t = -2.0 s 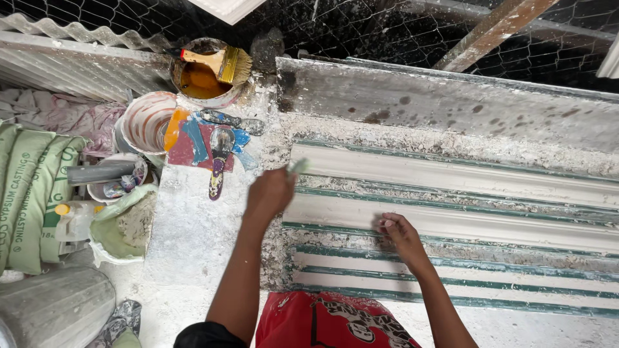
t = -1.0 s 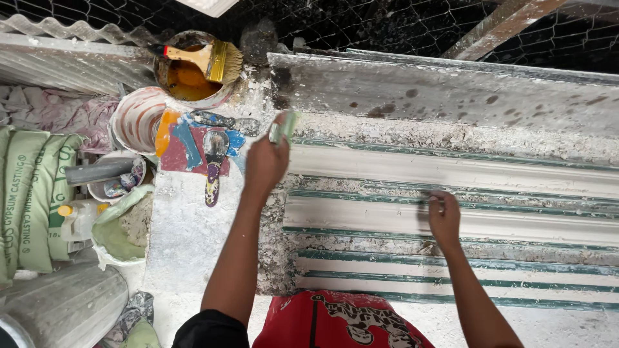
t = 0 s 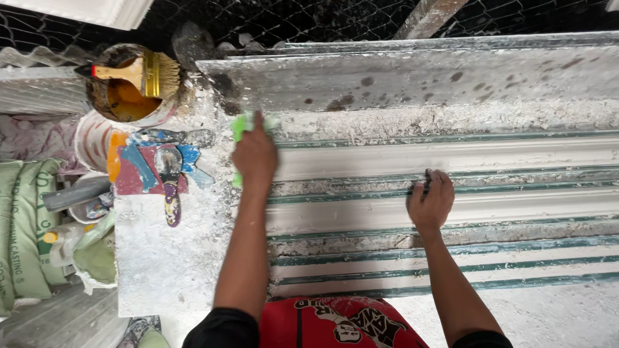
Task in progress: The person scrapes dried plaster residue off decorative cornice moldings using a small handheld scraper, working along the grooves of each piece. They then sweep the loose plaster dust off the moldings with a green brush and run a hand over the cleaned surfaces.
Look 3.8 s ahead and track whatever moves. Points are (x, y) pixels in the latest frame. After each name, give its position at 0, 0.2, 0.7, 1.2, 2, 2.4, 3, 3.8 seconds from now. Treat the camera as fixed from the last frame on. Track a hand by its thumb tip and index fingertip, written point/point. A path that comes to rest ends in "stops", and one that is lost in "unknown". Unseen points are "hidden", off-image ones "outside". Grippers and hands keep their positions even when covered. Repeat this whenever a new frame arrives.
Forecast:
green hand brush: (243, 140) (353, 136) (262, 136) (395, 107) (339, 117) (506, 158) (406, 128) (360, 159)
left hand: (275, 130)/(262, 110) (371, 136)/(379, 106) (287, 135)/(276, 115) (386, 109)/(382, 137) (325, 118)/(319, 113) (500, 140)/(485, 116) (412, 114)/(388, 93) (364, 153)/(351, 149)
right hand: (421, 184)/(430, 172) (420, 184)/(430, 172) (413, 184)/(423, 170) (510, 173)/(510, 161) (502, 175)/(517, 158) (509, 179)/(520, 157) (506, 173)/(510, 159) (511, 164)/(514, 151)

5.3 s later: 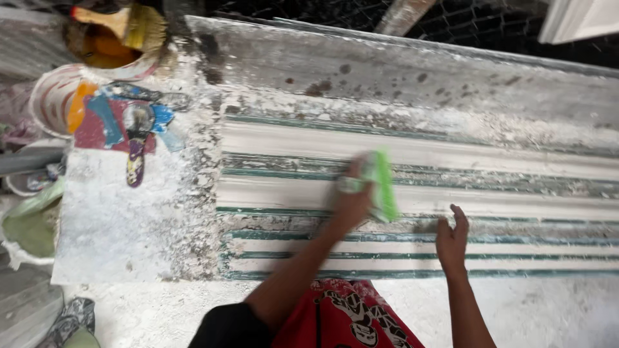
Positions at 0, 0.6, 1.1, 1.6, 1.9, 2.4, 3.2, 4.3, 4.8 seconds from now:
green hand brush: (375, 185) (442, 190) (364, 180) (306, 137) (467, 165) (418, 117) (508, 163) (211, 173) (324, 193)
left hand: (363, 183)/(359, 159) (435, 174)/(430, 149) (365, 170)/(344, 159) (318, 133)/(308, 124) (459, 158)/(449, 136) (424, 113)/(417, 96) (493, 145)/(484, 137) (227, 174)/(223, 176) (314, 192)/(313, 171)
right hand: (442, 221)/(452, 210) (464, 233)/(474, 220) (492, 205)/(487, 194) (506, 179)/(508, 166) (502, 182)/(508, 169) (502, 183)/(509, 172) (502, 183)/(512, 171) (453, 217)/(455, 209) (415, 230)/(416, 219)

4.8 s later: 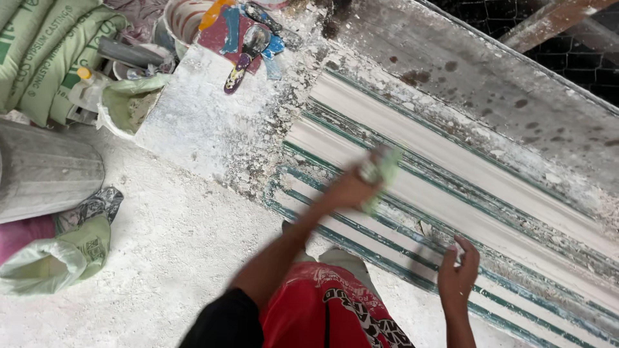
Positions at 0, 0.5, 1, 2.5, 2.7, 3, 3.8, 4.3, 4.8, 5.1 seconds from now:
green hand brush: (381, 172) (268, 125) (273, 141) (257, 167) (346, 218) (269, 149) (419, 238) (275, 173) (450, 259) (431, 254)
left hand: (374, 164)/(378, 149) (278, 118)/(276, 112) (254, 157)/(266, 151) (271, 169)/(258, 143) (344, 225)/(348, 197) (272, 160)/(267, 135) (432, 249)/(417, 212) (294, 192)/(279, 172) (432, 269)/(456, 258) (441, 274)/(430, 242)
right hand: (451, 248)/(454, 239) (433, 265)/(440, 255) (407, 239)/(411, 227) (406, 257)/(411, 245) (394, 251)/(399, 240) (423, 260)/(428, 249) (435, 272)/(445, 262) (487, 341)/(469, 339) outside/(509, 339) outside/(491, 340)

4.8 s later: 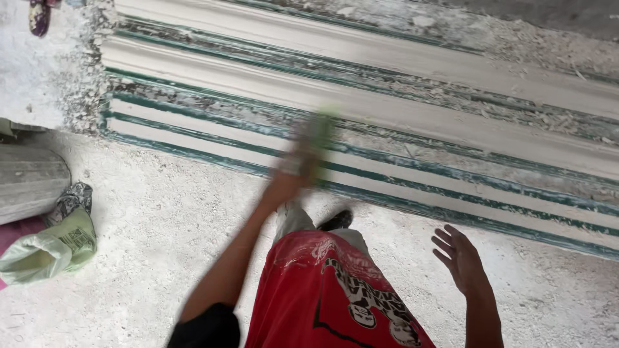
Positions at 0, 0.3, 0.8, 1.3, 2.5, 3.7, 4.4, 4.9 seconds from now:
green hand brush: (315, 147) (324, 154) (260, 98) (438, 173) (314, 94) (344, 49) (547, 100) (551, 104)
left hand: (308, 164)/(311, 141) (341, 172)/(320, 141) (244, 114)/(219, 90) (423, 174)/(420, 142) (313, 90)/(290, 68) (330, 56)/(313, 28) (536, 90)/(515, 72) (558, 91)/(528, 61)
right hand: (458, 232)/(445, 227) (454, 236)/(434, 233) (492, 230)/(484, 239) (480, 162)/(481, 153) (468, 173)/(486, 162) (521, 184)/(526, 180) outside (611, 123)/outside

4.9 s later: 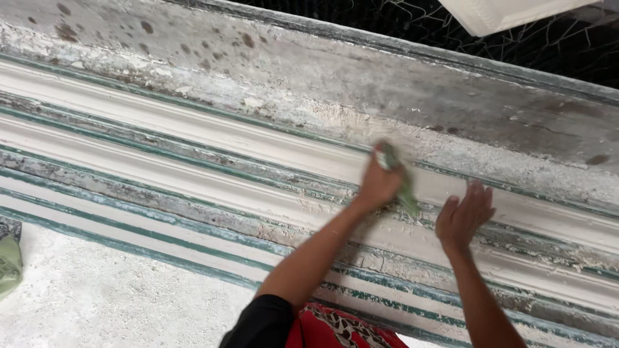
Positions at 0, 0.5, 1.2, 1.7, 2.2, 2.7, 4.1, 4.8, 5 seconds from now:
green hand brush: (398, 177) (214, 93) (212, 125) (398, 212) (323, 200) (142, 197) (93, 228) (206, 237) (205, 238)
left hand: (401, 165)/(379, 134) (208, 83)/(185, 68) (199, 129)/(181, 107) (380, 208)/(381, 179) (321, 188)/(321, 188) (155, 197)/(131, 172) (109, 228)/(85, 207) (201, 242)/(200, 218) (221, 252)/(200, 227)
right hand: (456, 196)/(473, 181) (479, 179)/(489, 163) (498, 238)/(515, 226) (453, 199)/(463, 186) (412, 230)/(422, 213) (418, 268)/(428, 258) (420, 340)/(417, 332) (426, 346)/(421, 335) (427, 342)/(411, 326)

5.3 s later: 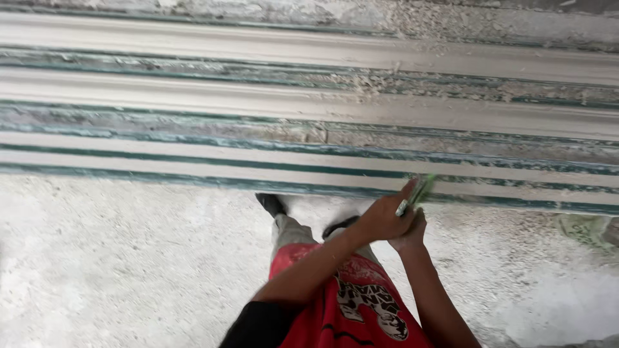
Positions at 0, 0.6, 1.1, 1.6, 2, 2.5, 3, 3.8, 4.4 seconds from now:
green hand brush: (416, 194) (376, 160) (177, 129) (268, 112) (394, 118) (231, 104) (277, 63) (212, 64) (410, 59)
left hand: (408, 222)/(408, 177) (368, 147)/(357, 124) (192, 111)/(161, 93) (258, 134)/(245, 108) (388, 136)/(382, 105) (244, 104)/(233, 83) (263, 83)/(270, 81) (215, 63)/(192, 56) (395, 72)/(379, 36)
right hand: (421, 205)/(396, 195) (438, 192)/(426, 193) (448, 182)/(442, 179) (433, 145)/(438, 134) (427, 154)/(436, 141) (427, 157)/(436, 143) (428, 157)/(438, 143) (536, 153)/(538, 154) (538, 78)/(544, 66)

